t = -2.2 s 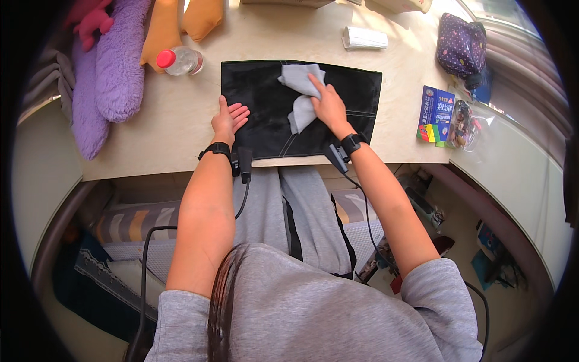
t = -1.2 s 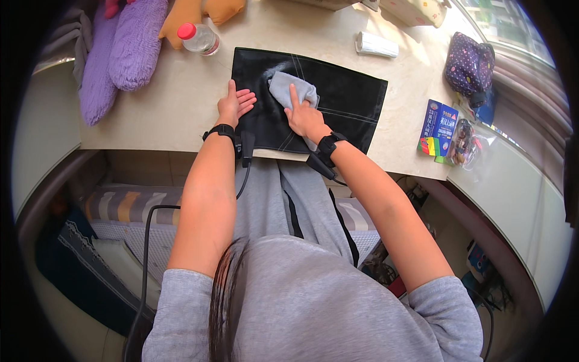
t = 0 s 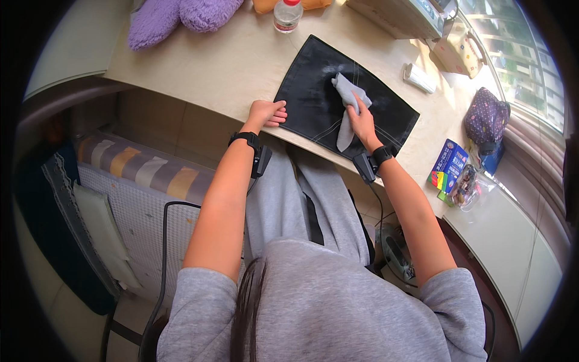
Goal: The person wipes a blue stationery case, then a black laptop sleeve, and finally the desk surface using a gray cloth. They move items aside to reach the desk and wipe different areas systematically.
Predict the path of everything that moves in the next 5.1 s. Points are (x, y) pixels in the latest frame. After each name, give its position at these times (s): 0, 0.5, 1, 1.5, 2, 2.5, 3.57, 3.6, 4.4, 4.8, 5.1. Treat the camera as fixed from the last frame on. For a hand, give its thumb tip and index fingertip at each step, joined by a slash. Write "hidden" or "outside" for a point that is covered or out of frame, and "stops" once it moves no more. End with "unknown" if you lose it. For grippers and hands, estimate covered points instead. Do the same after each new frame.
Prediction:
gray cloth: (350, 100) (307, 91) (321, 67) (334, 98) (331, 95) (338, 74) (319, 91) (312, 96) (291, 124) (312, 105) (326, 116)
left hand: (286, 102)/(284, 111) (291, 105)/(292, 119) (298, 106)/(295, 121) (307, 111)/(300, 126) (293, 86)/(319, 53) (282, 86)/(314, 52) (281, 73)/(317, 45) (280, 75)/(315, 46) (293, 65)/(314, 47) (291, 65)/(316, 47) (281, 72)/(315, 45)
right hand: (347, 107)/(352, 89) (313, 98)/(305, 81) (320, 77)/(323, 59) (333, 111)/(343, 90) (327, 109)/(339, 87) (331, 74)/(342, 72) (305, 101)/(303, 85) (303, 108)/(299, 93) (298, 132)/(284, 118) (313, 118)/(307, 99) (331, 124)/(325, 105)

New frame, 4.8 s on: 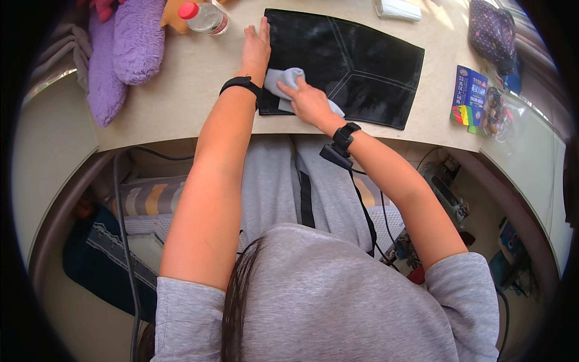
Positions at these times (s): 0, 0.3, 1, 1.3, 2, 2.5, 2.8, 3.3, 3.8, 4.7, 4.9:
gray cloth: (289, 87) (306, 93) (345, 68) (328, 115) (376, 101) (316, 101) (402, 125) (335, 85) (399, 85) (411, 56) (410, 61)
left hand: (252, 55)/(266, 25) (247, 65)/(265, 23) (299, 83)/(316, 40) (297, 85)/(313, 40) (298, 85)/(313, 40) (298, 80)/(316, 39) (304, 83)/(318, 40) (307, 70)/(317, 41) (293, 86)/(307, 38) (361, 93)/(380, 53) (359, 90)/(382, 51)
right hand: (296, 99)/(281, 83) (316, 99)/(300, 83) (353, 76)/(340, 57) (344, 121)/(325, 110) (378, 108)/(377, 92) (319, 119)/(312, 100) (400, 127)/(405, 112) (328, 101)/(322, 77) (403, 88)/(406, 72) (414, 56)/(410, 41) (413, 63)/(407, 46)

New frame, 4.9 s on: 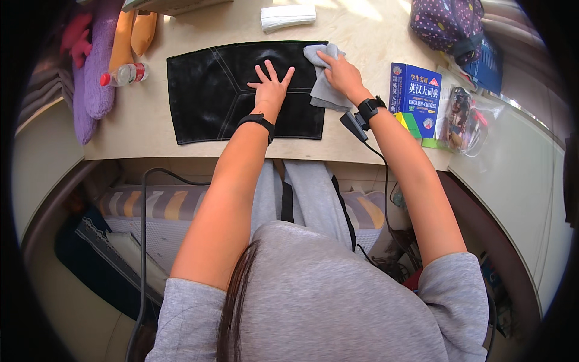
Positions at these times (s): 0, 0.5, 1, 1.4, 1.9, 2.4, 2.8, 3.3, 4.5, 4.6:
gray cloth: (324, 71) (334, 67) (323, 132) (326, 75) (333, 125) (344, 101) (335, 52) (317, 124) (309, 122) (308, 119)
right hand: (328, 72)/(319, 53) (336, 71)/(327, 54) (331, 140)/(316, 126) (328, 79)/(317, 62) (342, 135)/(330, 116) (342, 125)/(351, 99) (342, 62)/(339, 49) (322, 136)/(311, 125) (313, 137)/(304, 125) (315, 127)/(309, 115)

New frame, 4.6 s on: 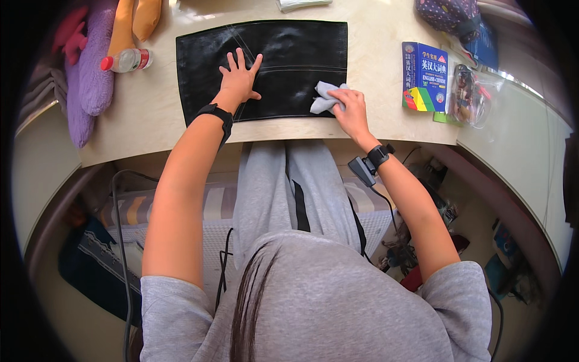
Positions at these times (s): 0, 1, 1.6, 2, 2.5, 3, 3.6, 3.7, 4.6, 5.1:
gray cloth: (328, 97) (261, 42) (296, 50) (343, 63) (306, 96) (322, 94) (328, 94) (322, 94) (225, 27) (243, 69)
left hand: (255, 97)/(261, 55) (263, 100)/(265, 56) (264, 99)/(268, 54) (262, 99)/(266, 51) (258, 97)/(262, 51) (250, 97)/(218, 74) (239, 106)/(206, 90) (241, 106)/(209, 89) (223, 106)/(221, 91) (224, 105)/(223, 91)
right hand: (336, 105)/(329, 93) (276, 50)/(264, 40) (310, 62)/(298, 49) (348, 75)/(339, 61) (314, 108)/(301, 97) (334, 102)/(322, 94) (339, 100)/(328, 90) (332, 98)/(321, 88) (234, 25)/(231, 14) (259, 66)/(242, 61)

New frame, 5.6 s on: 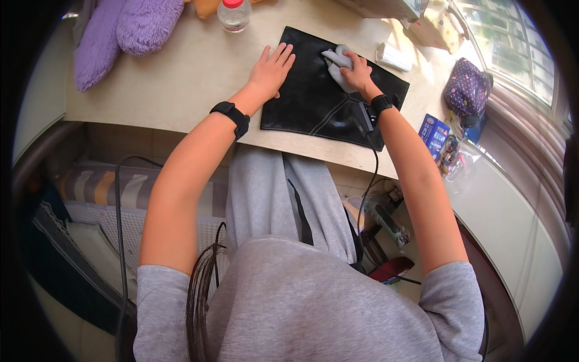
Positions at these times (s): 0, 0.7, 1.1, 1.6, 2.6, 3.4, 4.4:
gray cloth: (341, 65) (339, 64) (290, 102) (379, 133) (402, 144) stops
black leather laptop sleeve: (332, 91) (332, 91) (332, 91) (332, 91) (336, 78) (398, 132) (474, 5)
left hand: (273, 96)/(291, 56) (264, 94)/(287, 53) (263, 92)/(287, 52) (263, 83)/(281, 53) (327, 98)/(327, 101) (436, 164)/(421, 146) unknown
right hand: (340, 70)/(343, 53) (343, 70)/(345, 55) (298, 115)/(286, 101) (384, 141)/(384, 128) (427, 139)/(426, 132) (439, 130)/(446, 114) (520, 76)/(521, 69)

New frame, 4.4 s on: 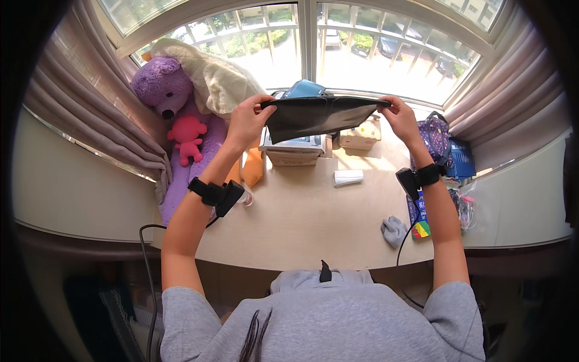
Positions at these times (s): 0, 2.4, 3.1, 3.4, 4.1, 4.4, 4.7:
gray cloth: (394, 231) (384, 160) (396, 139) (386, 148) (376, 194) stops
black leather laptop sleeve: (319, 116) (293, 121) (293, 121) (293, 121) hidden hidden hidden
right hand: (378, 110)/(378, 103) (380, 179)/(383, 164) (395, 141)/(400, 134) (381, 157)/(383, 147) (375, 212)/(376, 198) stops

